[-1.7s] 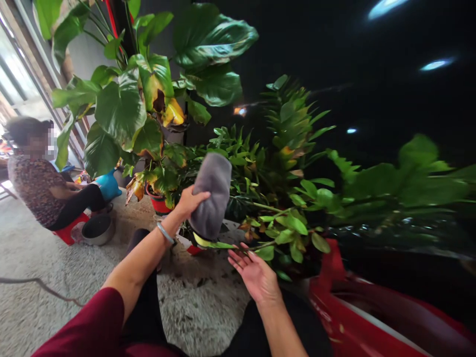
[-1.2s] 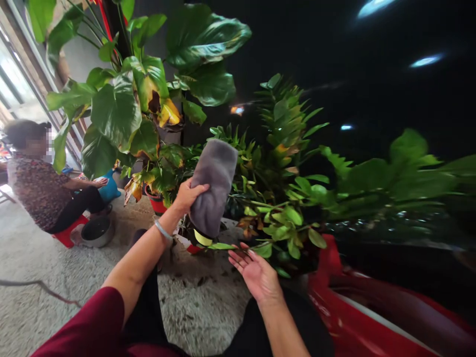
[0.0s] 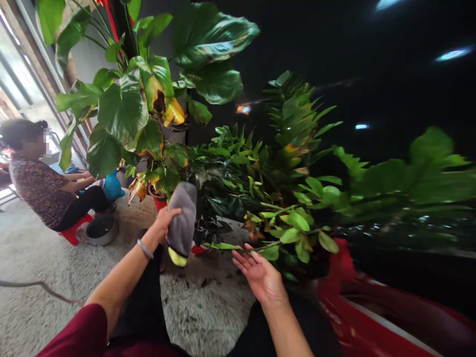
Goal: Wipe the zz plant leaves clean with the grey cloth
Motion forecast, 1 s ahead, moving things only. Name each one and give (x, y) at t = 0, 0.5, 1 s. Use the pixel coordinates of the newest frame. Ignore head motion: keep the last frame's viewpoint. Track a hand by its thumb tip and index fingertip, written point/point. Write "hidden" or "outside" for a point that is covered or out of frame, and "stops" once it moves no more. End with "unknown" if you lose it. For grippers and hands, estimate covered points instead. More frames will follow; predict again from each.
grey cloth with yellow lining: (182, 220) (189, 202) (208, 194)
left hand: (182, 212)/(179, 210) (188, 201)/(185, 199) (205, 196)/(204, 192)

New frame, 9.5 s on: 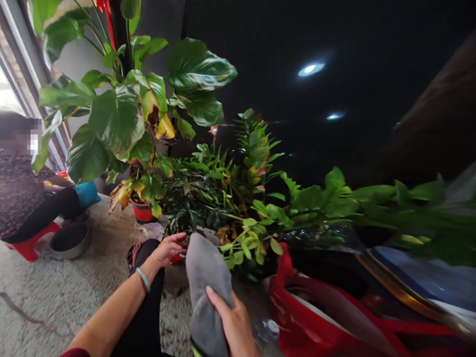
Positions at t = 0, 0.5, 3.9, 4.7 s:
grey cloth with yellow lining: (208, 292) (201, 281) (183, 257) (211, 219)
left hand: (182, 250)/(186, 236) (181, 250)/(184, 236) (169, 228)/(170, 226) (171, 231)/(171, 227)
right hand: (213, 283)/(213, 281) (200, 271)/(201, 270) (180, 236)/(180, 236) (210, 219)/(213, 220)

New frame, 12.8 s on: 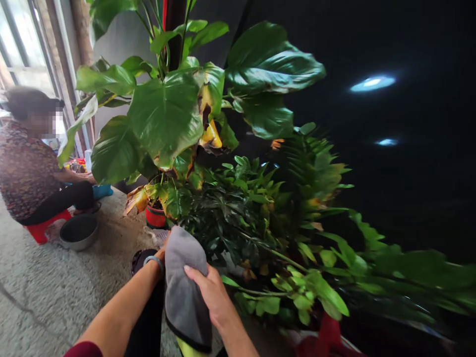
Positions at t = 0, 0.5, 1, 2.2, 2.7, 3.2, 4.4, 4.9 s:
grey cloth with yellow lining: (187, 288) (195, 290) (208, 292) (246, 340) outside outside outside outside
right hand: (186, 263)/(184, 260) (195, 263)/(193, 261) (210, 278)/(208, 275) outside/(261, 352) unknown

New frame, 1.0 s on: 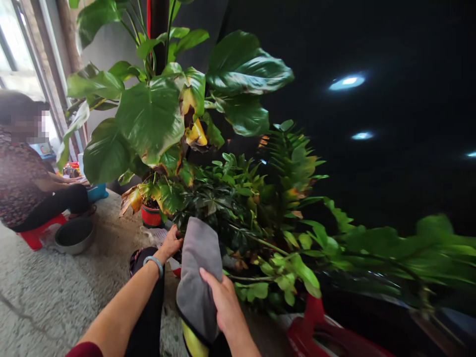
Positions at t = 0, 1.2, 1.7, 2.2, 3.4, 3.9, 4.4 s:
grey cloth with yellow lining: (199, 281) (235, 320) outside outside (355, 346) outside outside
left hand: (186, 242)/(187, 231) (189, 243)/(188, 235) (211, 264)/(213, 258) (214, 273)/(216, 263) (215, 274)/(215, 264) stops
right hand: (201, 267)/(200, 265) (248, 343)/(248, 330) unknown

